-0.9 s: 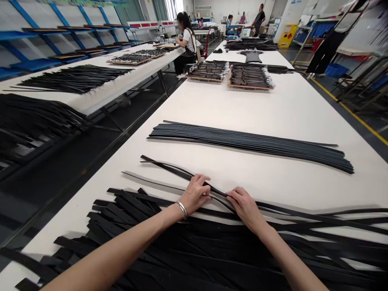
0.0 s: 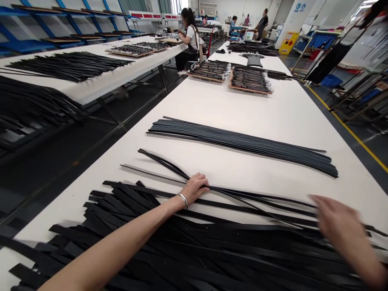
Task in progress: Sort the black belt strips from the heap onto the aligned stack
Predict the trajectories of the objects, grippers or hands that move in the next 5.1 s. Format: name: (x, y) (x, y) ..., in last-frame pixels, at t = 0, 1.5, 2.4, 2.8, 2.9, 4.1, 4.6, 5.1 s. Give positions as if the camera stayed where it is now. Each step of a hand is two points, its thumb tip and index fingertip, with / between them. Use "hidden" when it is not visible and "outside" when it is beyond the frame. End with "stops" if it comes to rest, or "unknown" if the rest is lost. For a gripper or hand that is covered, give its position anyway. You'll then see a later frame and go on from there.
bundle of black belt strips: (233, 193) (237, 195) (237, 198) (238, 198) (238, 199) (236, 199) (237, 203) (231, 197)
black belt strip: hidden (218, 256) (212, 233) (209, 223) (211, 224) (214, 212) hidden hidden
left hand: (210, 188)/(207, 189) (202, 252)/(200, 249) (140, 197)/(139, 196) (198, 247)/(194, 245) (208, 229)/(204, 227) (214, 210)/(212, 213) (214, 196)/(213, 190) (212, 196)/(212, 191)

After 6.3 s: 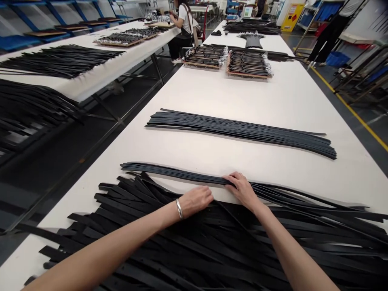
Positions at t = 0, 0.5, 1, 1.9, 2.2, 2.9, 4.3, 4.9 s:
black belt strip: hidden hidden hidden hidden hidden (207, 203) (214, 186) hidden
left hand: (210, 197)/(209, 199) (204, 179)/(206, 173) (204, 180)/(206, 174) (178, 228)/(191, 227) (183, 226)/(188, 226) (202, 207)/(200, 199) (204, 185)/(201, 186) (161, 180)/(160, 176)
right hand: (227, 184)/(222, 177) (256, 198)/(246, 186) (278, 195)/(272, 180) (225, 183)/(222, 175) (225, 183)/(222, 175) (225, 182)/(221, 175) (223, 186)/(221, 176) (225, 185)/(220, 175)

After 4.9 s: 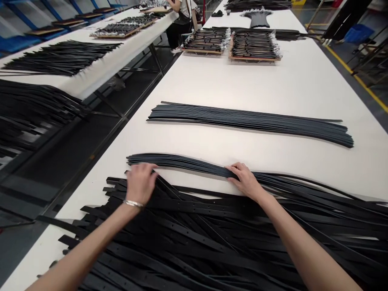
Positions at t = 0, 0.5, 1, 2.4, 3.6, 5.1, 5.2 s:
black belt strip: hidden (210, 202) (216, 212) hidden hidden hidden hidden
left hand: (165, 173)/(164, 169) (205, 205)/(204, 208) (201, 215)/(202, 213) (212, 173)/(215, 164) (202, 196)/(201, 196) (209, 254)/(210, 240) (206, 257)/(205, 245)
right hand: (230, 177)/(225, 167) (230, 177)/(225, 167) (230, 177)/(226, 167) (312, 181)/(311, 166) (232, 176)/(229, 165) (235, 178)/(232, 166) (235, 178)/(232, 166)

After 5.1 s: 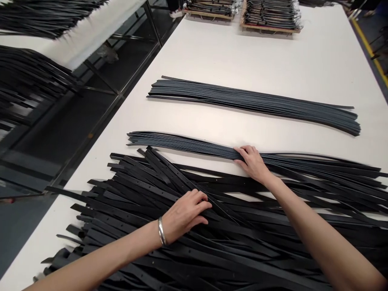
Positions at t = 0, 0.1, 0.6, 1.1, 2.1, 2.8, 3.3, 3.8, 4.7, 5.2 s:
bundle of black belt strips: (241, 154) (243, 153) (242, 156) (244, 155) (242, 154) (235, 152) (222, 150) (228, 146) (215, 143) (211, 142)
black belt strip: hidden hidden (218, 161) (227, 158) (224, 157) hidden hidden hidden hidden hidden
left hand: (210, 223)/(211, 212) (208, 225)/(207, 216) (218, 159)/(215, 161) (219, 222)/(216, 217) (214, 200)/(216, 197) (214, 154)/(216, 142) (210, 150)/(213, 141) unknown
right hand: (237, 159)/(235, 148) (237, 159)/(235, 148) (234, 162)/(234, 148) (237, 160)/(235, 147) (235, 160)/(233, 148) (253, 165)/(248, 150) (387, 192)/(373, 181) (236, 156)/(233, 152) (244, 158)/(245, 152) unknown

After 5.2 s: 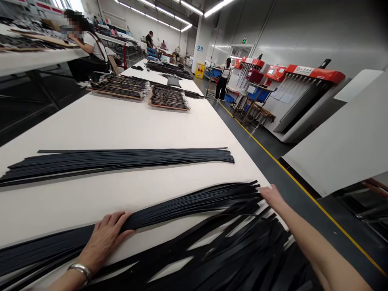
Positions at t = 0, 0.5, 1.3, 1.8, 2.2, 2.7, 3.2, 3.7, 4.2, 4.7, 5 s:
bundle of black belt strips: (127, 222) (148, 220) (162, 221) (138, 211) (117, 201) (125, 195) (133, 193) (173, 182) (179, 180) (194, 178) (196, 181)
left hand: (130, 227)/(130, 215) (131, 232)/(132, 217) outside (98, 229)/(103, 214) (97, 210)/(100, 200) unknown

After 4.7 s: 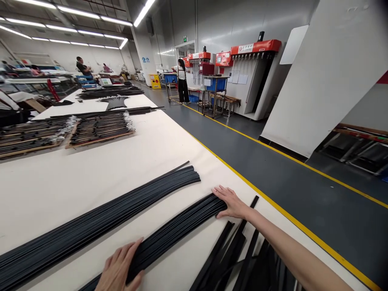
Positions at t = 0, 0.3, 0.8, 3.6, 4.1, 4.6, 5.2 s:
bundle of black belt strips: (127, 265) (132, 267) (136, 265) (63, 286) outside outside (39, 290)
left hand: (141, 269)/(142, 241) (165, 252)/(164, 232) (192, 227)/(190, 212) unknown
right hand: (217, 220)/(213, 190) (216, 214)/(214, 197) (218, 190)/(213, 184) (191, 200)/(192, 182) (136, 232)/(128, 220) (188, 194)/(198, 182) (199, 186)/(206, 180)

